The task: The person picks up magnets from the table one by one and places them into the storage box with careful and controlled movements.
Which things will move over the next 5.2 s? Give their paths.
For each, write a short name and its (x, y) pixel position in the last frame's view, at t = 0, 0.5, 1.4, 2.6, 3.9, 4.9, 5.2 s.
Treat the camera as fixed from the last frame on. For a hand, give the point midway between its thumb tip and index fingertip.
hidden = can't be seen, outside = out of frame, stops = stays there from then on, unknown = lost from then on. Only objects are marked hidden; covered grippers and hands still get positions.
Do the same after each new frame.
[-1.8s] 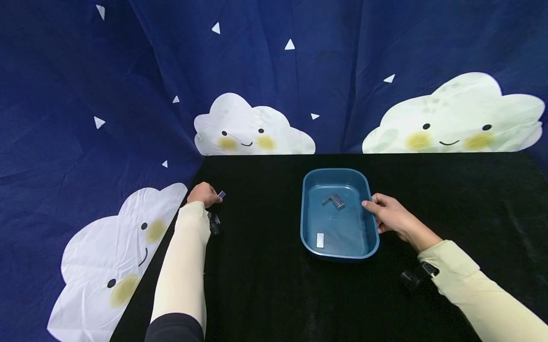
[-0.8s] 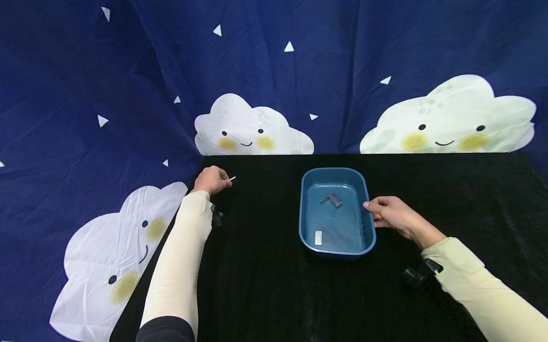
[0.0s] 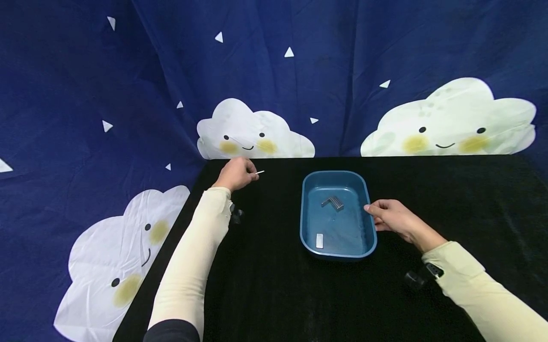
small silver rectangular magnet: (259, 172) (278, 169) (322, 175) (344, 201) hidden (347, 221) (347, 221)
left hand: (259, 178) (276, 174) (319, 177) (340, 202) (353, 216) (334, 195) (320, 183)

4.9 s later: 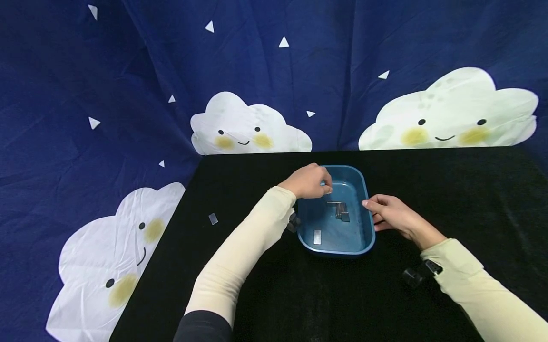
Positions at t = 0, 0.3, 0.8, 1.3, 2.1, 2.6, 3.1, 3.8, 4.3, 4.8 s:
left hand: (332, 191) (317, 179) (281, 173) (253, 168) (224, 181) (225, 182) (216, 184) (218, 205) (215, 213) (215, 217)

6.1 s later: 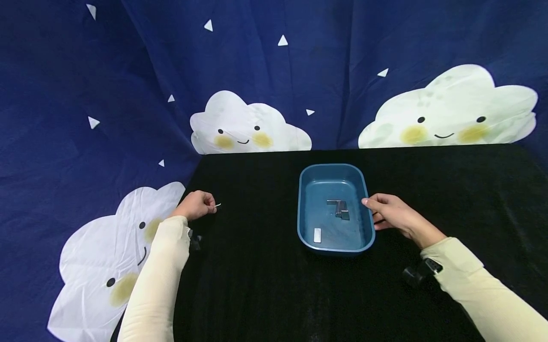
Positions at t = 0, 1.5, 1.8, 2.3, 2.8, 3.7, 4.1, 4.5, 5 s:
small silver rectangular magnet: (217, 205) (258, 173) (271, 167) (297, 161) (324, 172) (336, 199) (335, 203) (333, 206) hidden
left hand: (216, 211) (257, 177) (270, 171) (295, 165) (322, 174) (333, 201) (333, 205) (331, 208) (326, 205)

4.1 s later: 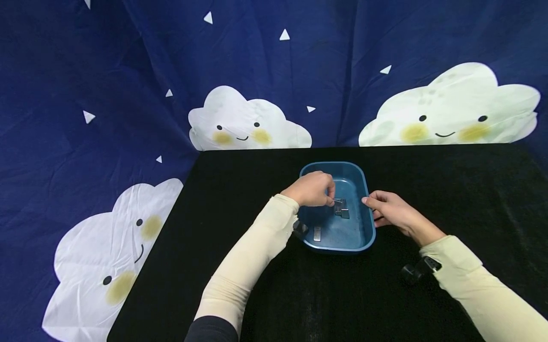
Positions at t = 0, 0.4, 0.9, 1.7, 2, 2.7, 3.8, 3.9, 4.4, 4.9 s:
left hand: (334, 203) (331, 207) (327, 203) (327, 201) (321, 195) (308, 182) (289, 191) (288, 195) stops

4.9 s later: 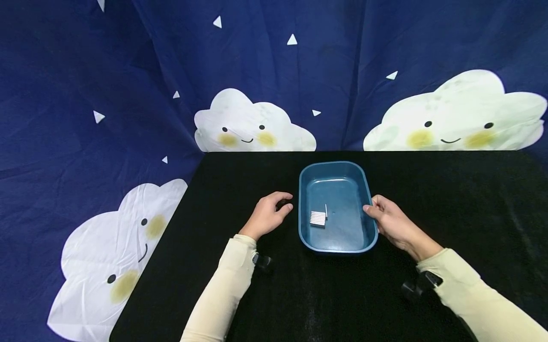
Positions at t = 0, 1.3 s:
blue plastic storage box: (337, 207) (338, 174)
right hand: (367, 206) (368, 171)

